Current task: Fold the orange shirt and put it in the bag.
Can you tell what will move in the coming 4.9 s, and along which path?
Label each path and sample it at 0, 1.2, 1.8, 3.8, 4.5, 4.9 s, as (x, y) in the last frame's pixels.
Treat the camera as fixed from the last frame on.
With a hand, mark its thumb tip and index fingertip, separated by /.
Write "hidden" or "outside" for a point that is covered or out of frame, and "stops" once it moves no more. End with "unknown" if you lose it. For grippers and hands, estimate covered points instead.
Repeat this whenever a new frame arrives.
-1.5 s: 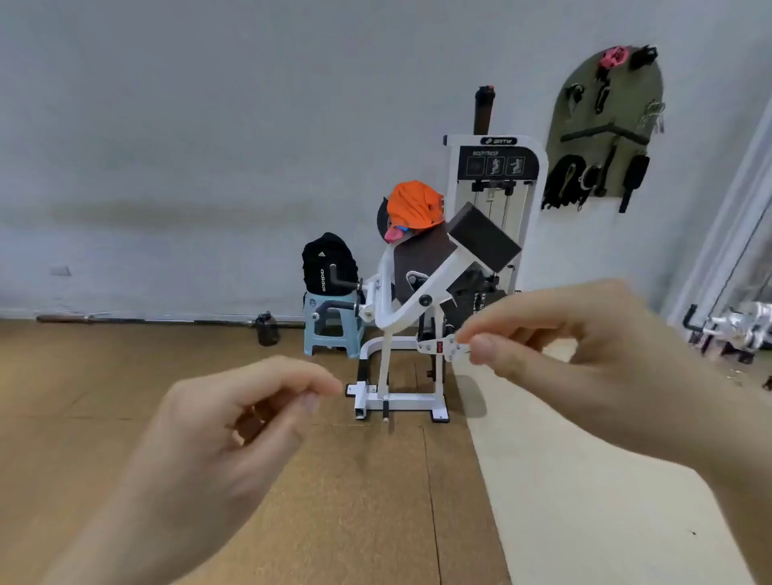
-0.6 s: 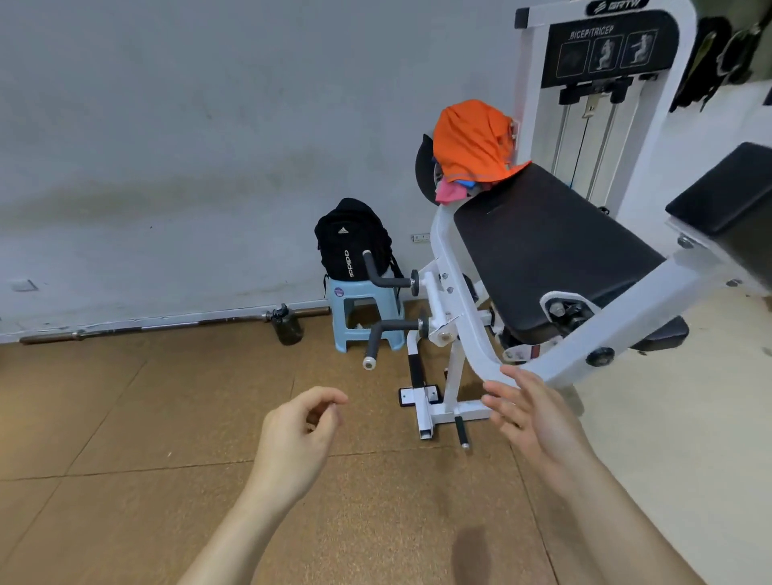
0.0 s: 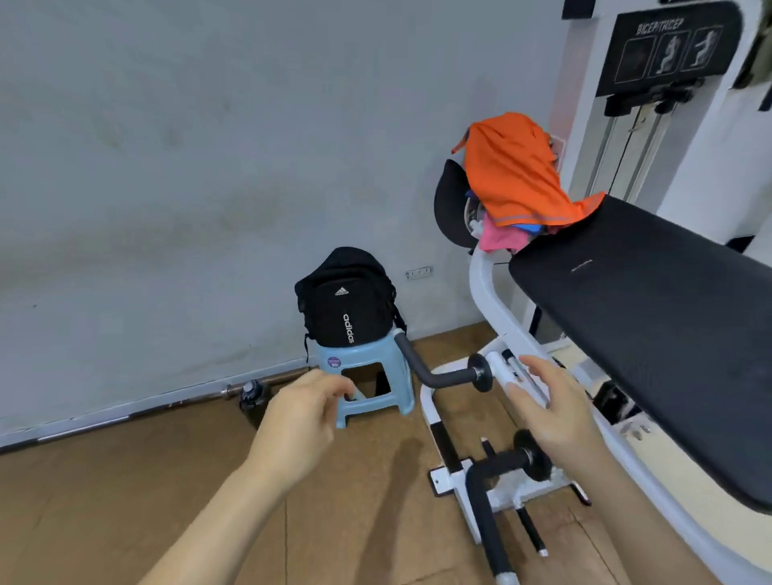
orange shirt: (516, 172) (516, 172) (511, 170) (437, 115) (430, 244) (440, 268)
left hand: (331, 402)/(356, 392) (446, 188)/(453, 191) (500, 209)/(504, 207) (392, 9)/(394, 3) (396, 194)/(399, 180) (465, 213)/(458, 216)
right hand: (510, 384)/(513, 359) (484, 243)/(501, 225) (537, 212)/(555, 188) (421, 122)/(422, 128) (432, 189)/(422, 200) (450, 220)/(470, 193)

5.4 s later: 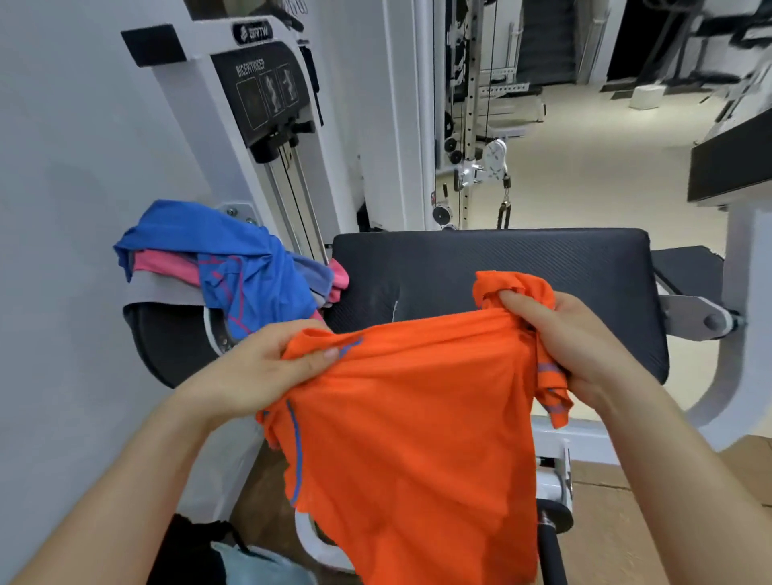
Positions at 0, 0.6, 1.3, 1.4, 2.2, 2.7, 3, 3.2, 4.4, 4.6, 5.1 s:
orange shirt: (416, 440) (408, 417) (428, 397) (411, 407) (463, 357) (465, 307) (475, 312) (475, 309) (471, 326) (468, 329) (472, 338)
left hand: (341, 348)/(342, 360) (370, 361)/(403, 334) (292, 341)/(325, 371) (244, 361)/(310, 366) (389, 258)/(389, 260) (409, 200)/(404, 204) (455, 256)/(448, 238) (451, 245)/(443, 231) (403, 396)/(393, 395) (412, 392)/(408, 397) (366, 383)/(371, 379)
right hand: (495, 294)/(486, 307) (388, 320)/(370, 312) (499, 260)/(468, 261) (502, 259)/(465, 259) (589, 262)/(578, 270) (549, 196)/(553, 211) (527, 208)/(536, 229) (545, 183)/(549, 194) (539, 396)/(563, 393) (538, 390)/(559, 394) (612, 406)/(604, 407)

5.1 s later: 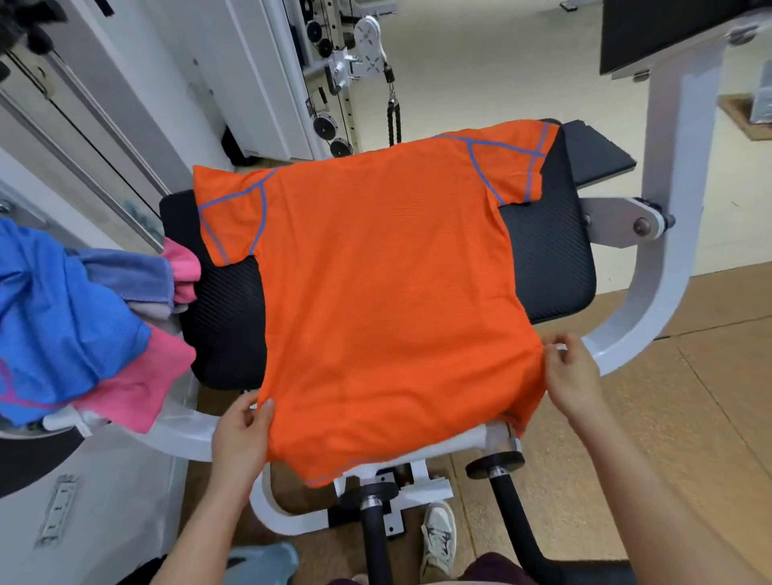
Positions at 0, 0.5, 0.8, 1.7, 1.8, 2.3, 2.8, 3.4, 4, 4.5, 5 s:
orange shirt: (388, 302) (392, 302) (396, 308) (412, 264) (411, 260) (408, 256) (414, 253) (384, 283) (373, 282) (375, 268) (368, 269)
left hand: (269, 397)/(274, 391) (291, 421)/(287, 422) (274, 400)/(272, 380) (219, 202)/(203, 186) (214, 206)/(190, 182) (215, 216)/(198, 163) (263, 196)/(254, 171) (264, 199)/(228, 164) (509, 241)/(509, 205) (522, 189)/(514, 195) (469, 195)/(466, 166)
right hand: (550, 342)/(542, 344) (513, 373)/(517, 376) (530, 354)/(542, 338) (278, 232)/(274, 198) (274, 234)/(267, 199) (256, 215)/(249, 178) (286, 186)/(286, 162) (428, 174)/(437, 140) (534, 155)/(543, 163) (535, 137)/(532, 113) (464, 132)/(455, 118)

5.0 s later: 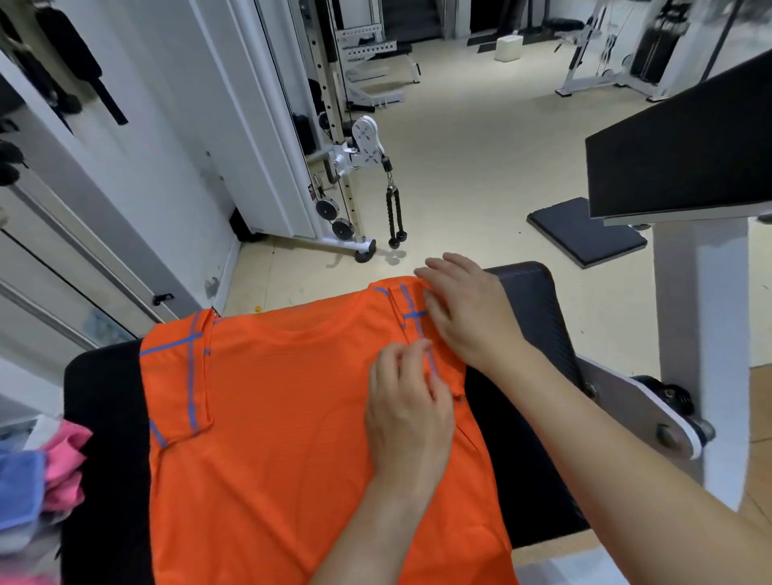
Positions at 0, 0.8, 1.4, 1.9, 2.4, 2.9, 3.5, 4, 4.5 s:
orange shirt: (314, 446) (332, 498) (332, 498) (331, 498) (319, 546) outside (310, 464) (329, 378) (326, 395)
left hand: (432, 374)/(427, 339) outside outside outside outside outside (36, 455)/(58, 476) (134, 282)/(138, 311) (142, 354)/(124, 342)
right hand: (427, 290)/(418, 269) (495, 405)/(497, 370) outside outside outside outside (511, 362)/(502, 386) (424, 211)/(439, 243) (440, 254)/(446, 258)

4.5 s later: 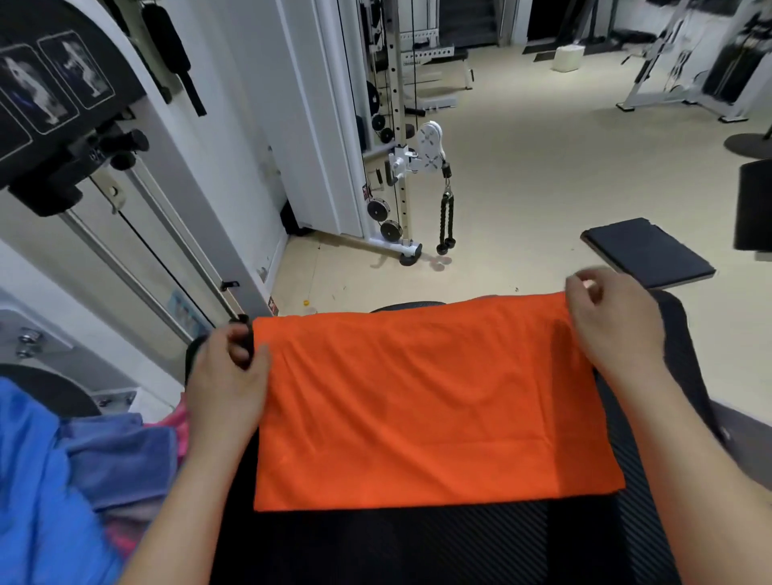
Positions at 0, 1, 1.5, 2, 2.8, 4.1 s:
orange shirt: (425, 404) (429, 451) (439, 451) (449, 438) (449, 462) (507, 449)
left hand: (263, 345)/(247, 331) (273, 506)/(251, 481) (375, 385)/(362, 335) (334, 405)/(319, 351) (318, 557)/(313, 550) (475, 345)/(475, 302)
right hand: (572, 275)/(570, 278) (589, 470)/(613, 471) (524, 362)/(558, 316) (395, 415)/(396, 367) (286, 502)/(281, 499) (530, 533)/(525, 501)

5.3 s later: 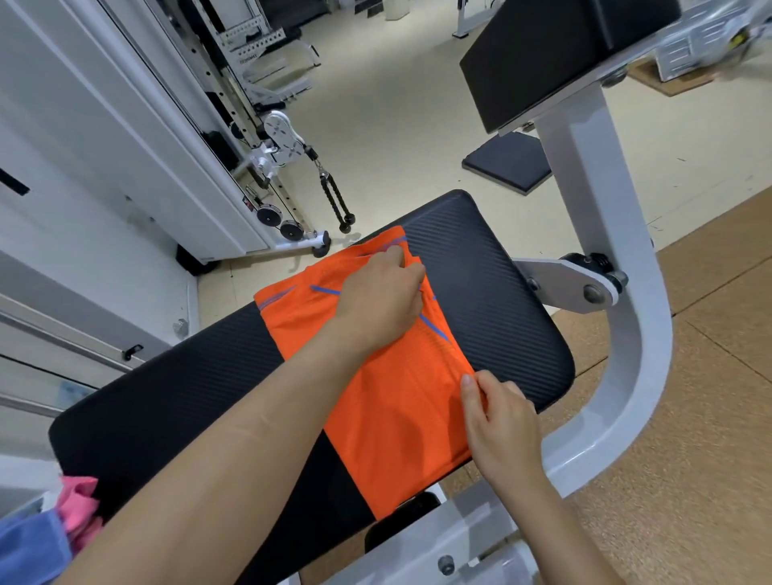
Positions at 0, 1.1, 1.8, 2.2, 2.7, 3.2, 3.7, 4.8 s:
orange shirt: (380, 374) (380, 371) (380, 362) (380, 362) (385, 396) (372, 358) stops
left hand: (417, 284)/(413, 275) (453, 316)/(456, 273) (394, 507)/(402, 502) (380, 470)/(391, 453) (359, 459)/(365, 469) (296, 325)/(302, 329) (305, 325)/(297, 318) (321, 376)/(300, 370)
right hand: (467, 377)/(470, 407) (484, 405)/(476, 380) (465, 474)/(454, 421) (483, 442)/(468, 427) (475, 402)/(463, 406) (412, 281)/(425, 290) (406, 277)/(426, 270) (388, 336)/(393, 292)

